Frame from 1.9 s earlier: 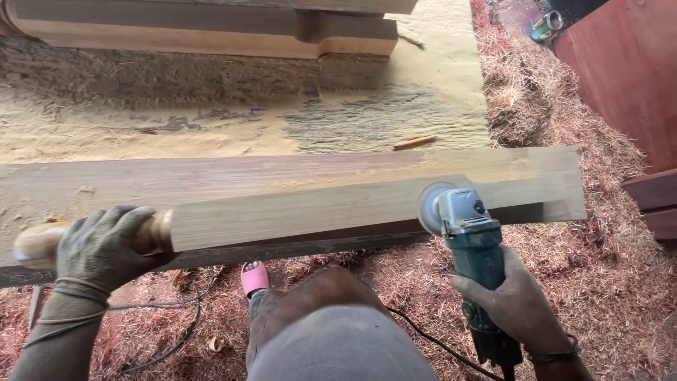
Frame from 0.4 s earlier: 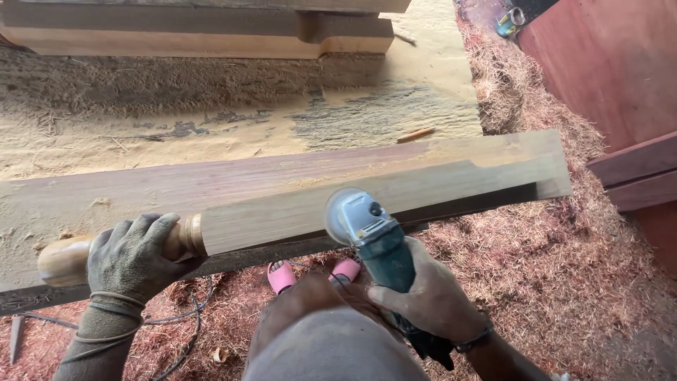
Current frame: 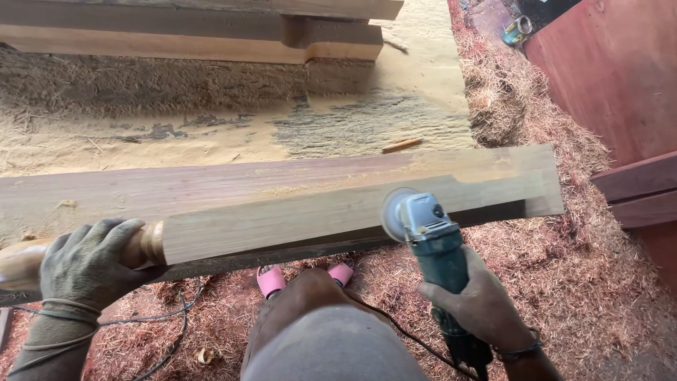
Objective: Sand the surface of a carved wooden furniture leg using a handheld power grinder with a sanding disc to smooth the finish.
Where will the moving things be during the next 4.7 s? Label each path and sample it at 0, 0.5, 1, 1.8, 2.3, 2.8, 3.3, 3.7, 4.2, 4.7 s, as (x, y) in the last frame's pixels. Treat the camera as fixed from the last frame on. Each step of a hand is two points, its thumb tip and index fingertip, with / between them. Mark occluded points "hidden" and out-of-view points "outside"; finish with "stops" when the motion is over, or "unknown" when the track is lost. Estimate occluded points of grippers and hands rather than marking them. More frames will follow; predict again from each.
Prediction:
teal angle grinder with sanding disc: (441, 265) (504, 246) (403, 234) (386, 240) (469, 239) (509, 241) (468, 229) (432, 225) (478, 232) (508, 244)
carved wooden furniture leg: (280, 225) (280, 225) (282, 223) (275, 224) (282, 224) (275, 227) (280, 223) (282, 221) (270, 224) (264, 227)
left hand: (166, 267)/(136, 226) (161, 273)/(131, 227) (166, 263)/(138, 225) (166, 264)/(136, 225) (164, 269)/(134, 226) (148, 275)/(121, 228) (156, 275)/(125, 225) (158, 275)/(127, 225) (146, 274)/(118, 224) (140, 279)/(114, 229)
right hand: (418, 287)/(437, 258) (483, 251)/(494, 238) (380, 258)/(407, 224) (360, 262)/(387, 228) (447, 249)/(460, 229) (487, 249)/(499, 238) (447, 243)/(464, 222) (411, 247)/(432, 215) (460, 244)/(468, 228) (488, 249)/(502, 239)

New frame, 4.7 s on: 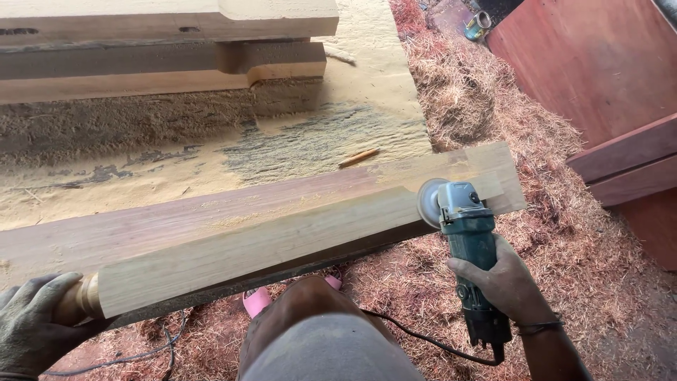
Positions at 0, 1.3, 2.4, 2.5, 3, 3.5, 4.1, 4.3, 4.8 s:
teal angle grinder with sanding disc: (471, 252) (382, 291) (482, 268) (488, 267) (453, 277) (355, 305) (333, 307) (364, 302) (426, 287)
carved wooden furniture leg: (235, 254) (249, 246) (231, 248) (230, 248) (239, 243) (256, 240) (252, 241) (249, 241) (241, 243)
left hand: (107, 323)/(75, 277) (120, 314)/(89, 272) (107, 315)/(69, 281) (106, 317)/(70, 280) (111, 314)/(75, 278) (128, 309)/(93, 271) (125, 310)/(90, 273) (122, 311)/(88, 274) (116, 314)/(80, 273)
right hand: (450, 260)/(466, 246) (362, 322)/(384, 275) (461, 279)/(474, 263) (467, 278)/(479, 262) (430, 294)/(449, 270) (334, 342)/(360, 285) (316, 348)/(341, 285) (341, 338)/(367, 283) (404, 310)/(429, 275)

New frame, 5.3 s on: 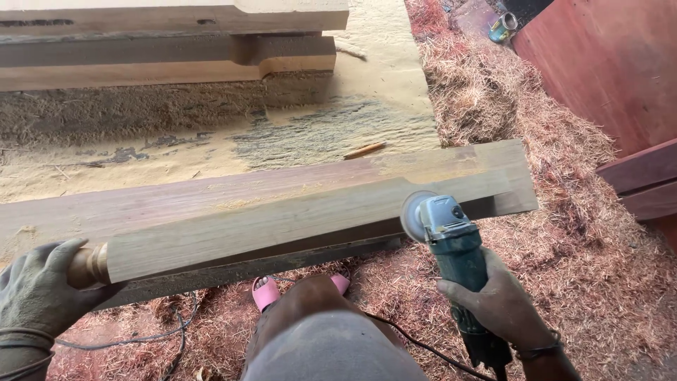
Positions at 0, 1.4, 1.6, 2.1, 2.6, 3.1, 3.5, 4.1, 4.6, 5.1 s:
teal angle grinder with sanding disc: (459, 265) (369, 252) (395, 241) (420, 235) (422, 237) (380, 246) (392, 239) (344, 248) (390, 236) (369, 244)
carved wooden furniture leg: (241, 234) (270, 225) stops
left hand: (119, 288)/(78, 242) (395, 312)/(364, 250) (433, 296)/(388, 241) (458, 279)/(415, 238) (461, 278)/(415, 238) (412, 286)/(375, 249) (421, 280)/(387, 243) (366, 288)/(336, 256) (420, 279)/(385, 239) (396, 287)/(365, 247)
right hand: (437, 282)/(454, 262) (360, 295)/(362, 233) (378, 279)/(384, 225) (404, 265)/(409, 225) (410, 266)/(413, 227) (370, 278)/(377, 229) (381, 268)/(383, 228) (345, 282)/(345, 231) (378, 268)/(387, 224) (358, 277)/(365, 229)

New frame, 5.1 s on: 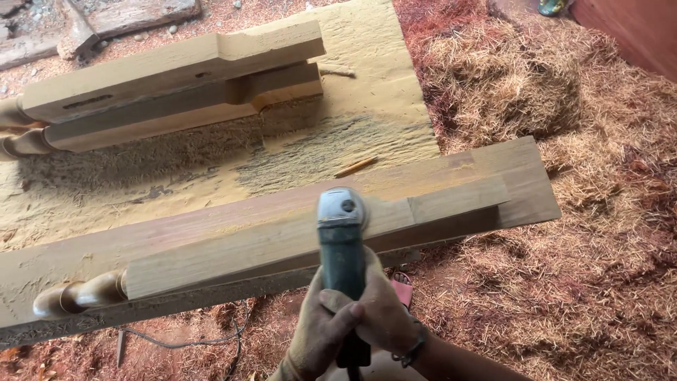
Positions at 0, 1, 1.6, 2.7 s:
teal angle grinder with sanding disc: (343, 262) (274, 289) (366, 263) (335, 269)
left hand: (358, 306)/(348, 264) (287, 327)/(285, 287) (378, 307)/(374, 261) (350, 310)/(342, 268)
right hand: (326, 296)/(345, 247) (254, 326)/(278, 272) (349, 287)/(367, 251) (317, 298)/(340, 254)

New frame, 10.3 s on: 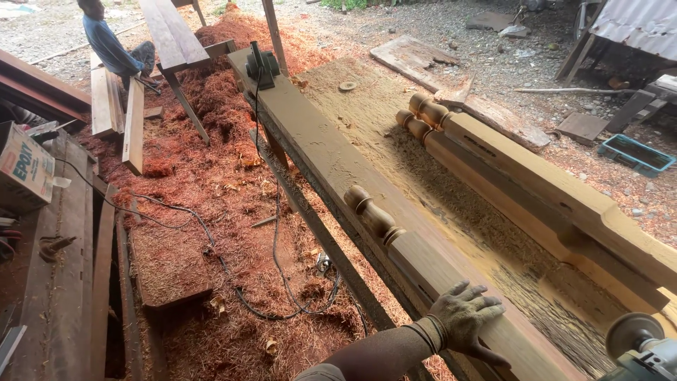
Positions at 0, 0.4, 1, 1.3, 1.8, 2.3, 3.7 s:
teal angle grinder with sanding disc: hidden hidden (595, 376) outside outside outside hidden
carved wooden furniture leg: (497, 330) (497, 330) (497, 330) (497, 330) (497, 330) (497, 330) (455, 291)
left hand: (501, 363)/(498, 305) (497, 366)/(493, 307) (489, 362)/(493, 307) (496, 366)/(499, 311) (493, 367)/(491, 311) (454, 337)/(463, 285) (446, 303)/(468, 279)

